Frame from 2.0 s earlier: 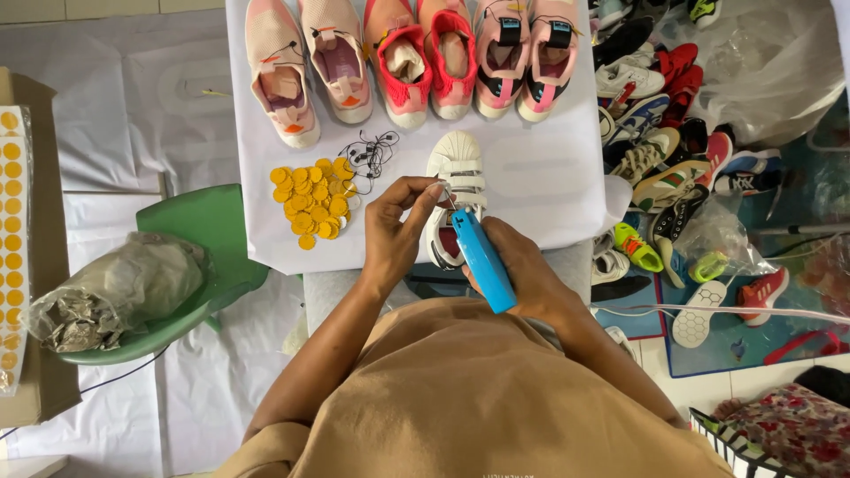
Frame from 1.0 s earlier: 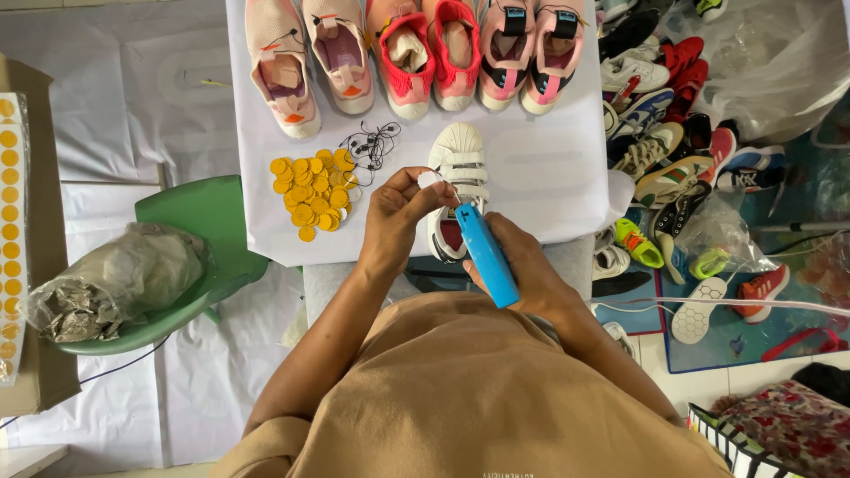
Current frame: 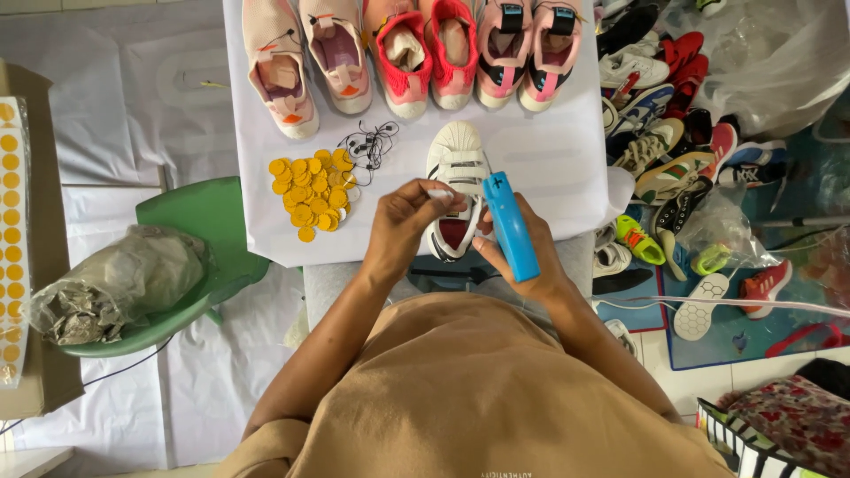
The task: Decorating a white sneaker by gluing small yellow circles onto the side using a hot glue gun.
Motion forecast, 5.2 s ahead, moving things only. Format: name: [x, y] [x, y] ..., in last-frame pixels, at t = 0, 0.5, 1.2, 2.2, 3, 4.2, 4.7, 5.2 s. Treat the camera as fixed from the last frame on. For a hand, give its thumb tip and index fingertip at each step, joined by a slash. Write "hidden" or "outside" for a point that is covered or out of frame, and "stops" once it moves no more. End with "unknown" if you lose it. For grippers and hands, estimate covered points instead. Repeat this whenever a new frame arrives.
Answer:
blue tagging gun: [510, 226] [508, 221] [511, 211] [521, 194] [522, 194] [530, 191] [493, 257] [493, 254]
small round white tag: [440, 195] [472, 228] [473, 220] [482, 205] [471, 207] [466, 206] [448, 186] [452, 189]
left hand: [450, 201]/[454, 192] [478, 240]/[476, 222] [473, 227]/[480, 213] [479, 205]/[479, 203] [468, 200]/[469, 194] [459, 207]/[465, 201] [444, 187]/[448, 180] [448, 191]/[452, 184]
right hand: [474, 238]/[487, 222] [481, 232]/[488, 218] [484, 224]/[489, 209] [483, 212]/[488, 192] [478, 213]/[484, 195] [482, 204]/[493, 188] [469, 257]/[470, 238] [469, 253]/[469, 240]

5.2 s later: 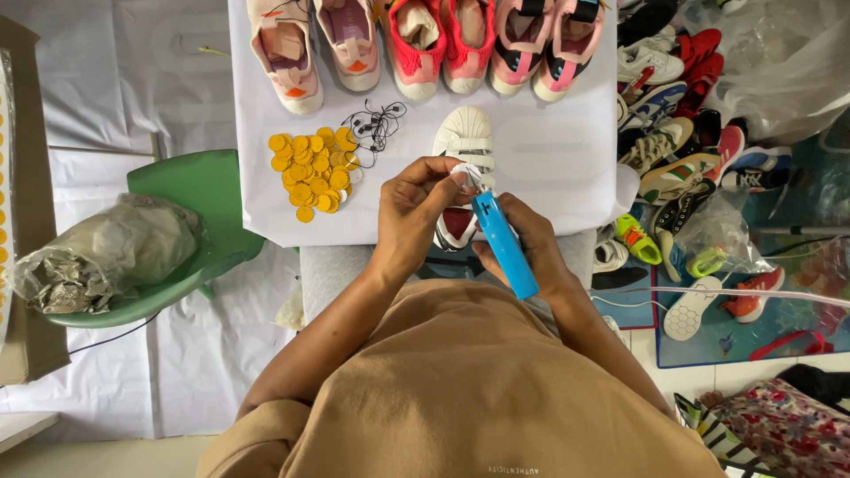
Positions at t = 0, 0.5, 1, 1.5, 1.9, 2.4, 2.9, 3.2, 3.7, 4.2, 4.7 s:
right hand: [478, 241]/[480, 228] [476, 249]/[478, 236] [479, 242]/[481, 228] [482, 219]/[490, 214] [483, 222]/[492, 210] [479, 221]/[488, 211] [484, 222]/[491, 211] [485, 220]/[491, 207] [484, 226]/[490, 213] stops

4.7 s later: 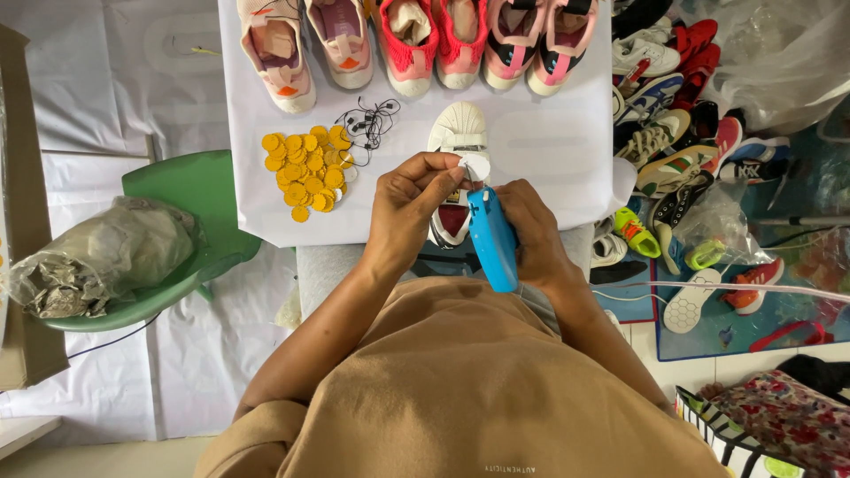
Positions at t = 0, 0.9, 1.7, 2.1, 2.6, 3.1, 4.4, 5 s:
blue tagging gun: [491, 238] [487, 236] [488, 237] [491, 237] [489, 237] [520, 233] [509, 240] [514, 245]
small round white tag: [474, 166] [470, 174] [469, 174] [469, 172] [469, 173] [474, 173] [466, 181] [464, 176]
right hand: [478, 222]/[483, 210] [486, 207]/[490, 208] [482, 214]/[488, 208] [481, 218]/[489, 209] [481, 217]/[488, 208] [486, 251]/[487, 232] [484, 238]/[490, 228] [485, 241]/[493, 228]

